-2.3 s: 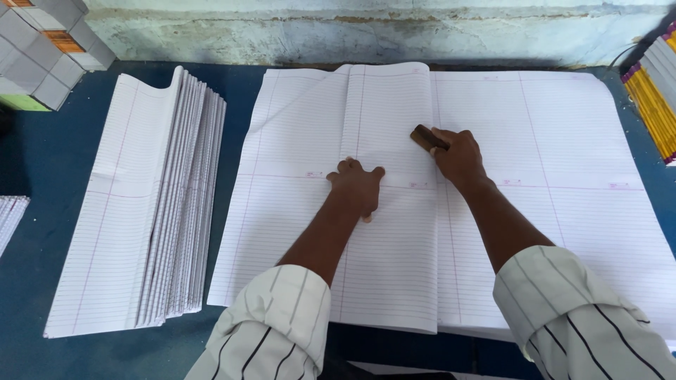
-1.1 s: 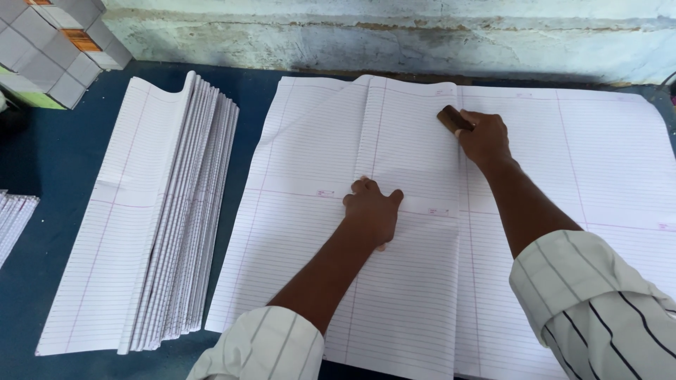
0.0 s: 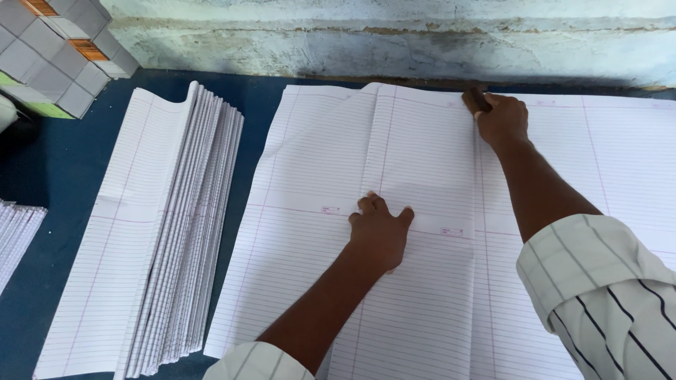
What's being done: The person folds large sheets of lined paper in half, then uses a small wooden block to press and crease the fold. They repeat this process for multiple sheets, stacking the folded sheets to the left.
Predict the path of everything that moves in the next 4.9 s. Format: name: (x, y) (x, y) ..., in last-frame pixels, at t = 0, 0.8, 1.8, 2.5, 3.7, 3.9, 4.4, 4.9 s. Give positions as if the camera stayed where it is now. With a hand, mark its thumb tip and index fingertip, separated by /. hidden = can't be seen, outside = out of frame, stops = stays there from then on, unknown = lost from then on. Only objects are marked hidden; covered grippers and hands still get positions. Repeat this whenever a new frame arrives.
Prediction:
small brown wooden block: (480, 102) (477, 129) (474, 178) (475, 212) (475, 254) (476, 262) (474, 279) (478, 301)
left hand: (385, 265)/(405, 208) (387, 270)/(406, 207) (388, 270)/(406, 207) (383, 283)/(403, 211) (384, 284)/(378, 244) (384, 284)/(377, 244) (383, 282)/(370, 251) (389, 282)/(364, 259)
right hand: (476, 114)/(488, 95) (477, 139)/(484, 119) (474, 188)/(476, 165) (475, 225)/(475, 198) (475, 268)/(473, 238) (476, 277)/(475, 247) (474, 296)/(469, 263) (477, 316)/(470, 283)

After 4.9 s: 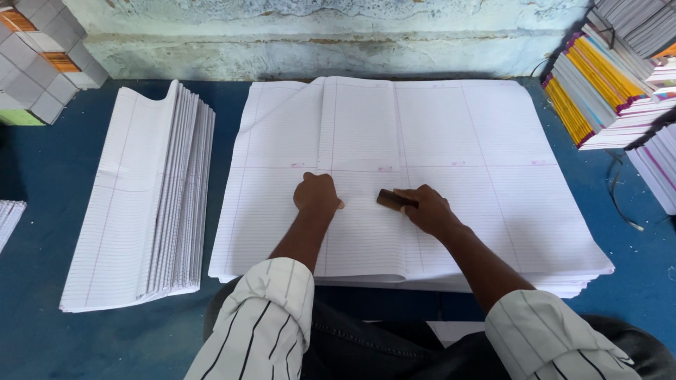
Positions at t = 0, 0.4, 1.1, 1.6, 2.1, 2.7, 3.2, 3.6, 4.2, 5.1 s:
small brown wooden block: (401, 202) (402, 218) (399, 247) (402, 267) (403, 275) (429, 241) (551, 193) (612, 216) (613, 247) (613, 271)
left hand: (343, 207)/(323, 196) (343, 207)/(321, 197) (342, 208)/(318, 196) (344, 208)/(317, 195) (344, 206)/(313, 195) (342, 208)/(309, 202) stops
right hand: (402, 210)/(396, 193) (403, 225)/(396, 207) (407, 252)/(389, 236) (410, 269)/(394, 258) (411, 277)/(392, 267) (424, 242)/(415, 229) (536, 185)/(542, 173) (605, 207)/(617, 202) (609, 251)/(625, 239) (625, 215)/(645, 203)

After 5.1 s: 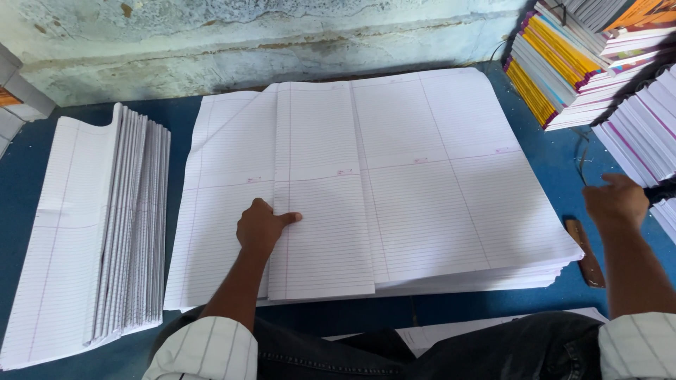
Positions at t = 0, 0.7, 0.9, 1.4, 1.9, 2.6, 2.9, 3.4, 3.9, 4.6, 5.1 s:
folded bundle of lined paper: (318, 179) (318, 179) (318, 179) (316, 179) (322, 177) (323, 173) (322, 172) (319, 175) (278, 149) (130, 150) (46, 172)
left hand: (303, 217)/(271, 218) (305, 217)/(272, 219) (305, 217)/(271, 218) (303, 217)/(271, 219) (305, 216)/(277, 218) (300, 204)/(287, 219) (293, 199)/(288, 208) (290, 197)/(285, 193) (245, 170)/(247, 168) (99, 180)/(106, 179) (18, 205)/(21, 200)
right hand: (589, 193)/(607, 179) (448, 172)/(454, 152) (409, 188)/(416, 169) (365, 211)/(375, 191) (349, 209)/(355, 206) (355, 201)/(361, 196) (353, 201)/(358, 197) (345, 204)/(352, 197) (307, 177)/(316, 169) (157, 189)/(178, 165) (81, 214)/(100, 182)

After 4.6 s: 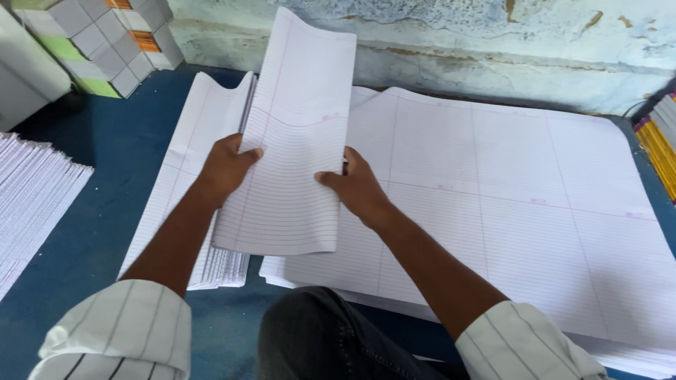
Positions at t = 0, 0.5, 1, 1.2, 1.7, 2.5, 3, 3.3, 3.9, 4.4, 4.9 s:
folded bundle of lined paper: (296, 131) (223, 132) (183, 154) (182, 162) (181, 169) (196, 180) (197, 179) (199, 179) (198, 177) (204, 182) (204, 182)
left hand: (260, 151)/(260, 151) (189, 154)/(187, 150) (148, 177)/(145, 172) (146, 184)/(143, 179) (152, 196)/(136, 191) (164, 205)/(152, 186) (160, 201)/(149, 193) (160, 201)/(150, 197) (166, 199)/(143, 184) (209, 172)/(202, 153) (334, 184)/(333, 164)
right hand: (317, 174)/(330, 155) (242, 178)/(257, 152) (196, 198)/(216, 172) (195, 204)/(214, 177) (189, 217)/(215, 188) (195, 229)/(224, 184) (192, 225)/(224, 180) (197, 228)/(229, 185) (209, 197)/(236, 172) (294, 171)/(314, 145) (406, 186)/(420, 173)

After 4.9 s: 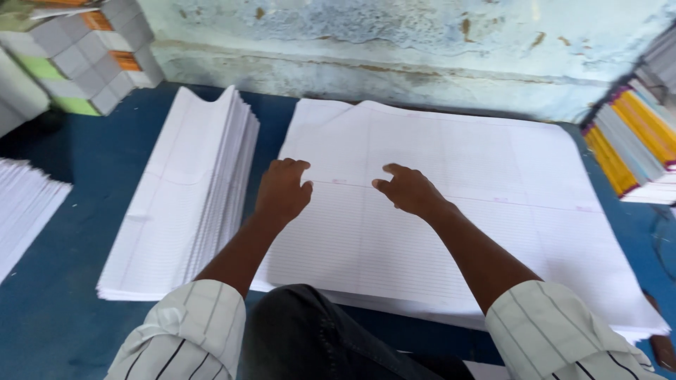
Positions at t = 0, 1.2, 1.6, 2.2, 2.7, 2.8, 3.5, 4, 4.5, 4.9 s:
bunch of large lined sheets: (448, 196) (448, 196) (448, 196) (448, 196) (448, 196) (448, 196) (446, 203) (451, 203) (453, 205) (460, 202)
left hand: (307, 185)/(306, 167) (400, 254)/(404, 244) (463, 275)/(459, 263) (534, 324)/(516, 284) (542, 329)/(531, 294) (542, 328)/(531, 293) (544, 329)/(533, 293) (556, 330)/(531, 293) (545, 304)/(546, 290) (598, 288)/(583, 274)
right hand: (374, 184)/(387, 172) (534, 264)/(542, 269) (562, 275)/(565, 280) (604, 287)/(607, 286) (618, 301)/(638, 304) (617, 302)/(641, 305) (624, 300)/(644, 302) (633, 299)/(648, 297) (637, 298)/(642, 310) (649, 313)/(654, 333)

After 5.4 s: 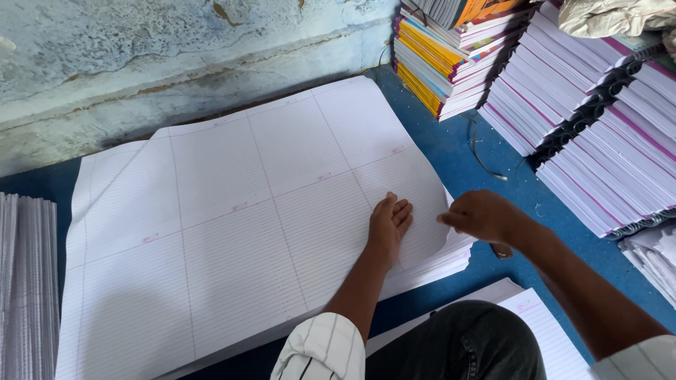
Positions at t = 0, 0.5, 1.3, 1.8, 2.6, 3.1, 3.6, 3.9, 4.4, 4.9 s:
left hand: (391, 193)/(397, 198) (370, 179)/(389, 182) (348, 162)/(373, 166) (372, 146)/(375, 155) (386, 146)/(382, 156) (402, 156)/(377, 155) (398, 159)/(385, 155) (405, 167)/(375, 148) (400, 160)/(395, 155) (405, 161)/(394, 156)
right hand: (440, 217)/(454, 228) (442, 243)/(450, 241) (450, 250)/(458, 253) (452, 250)/(451, 251) stops

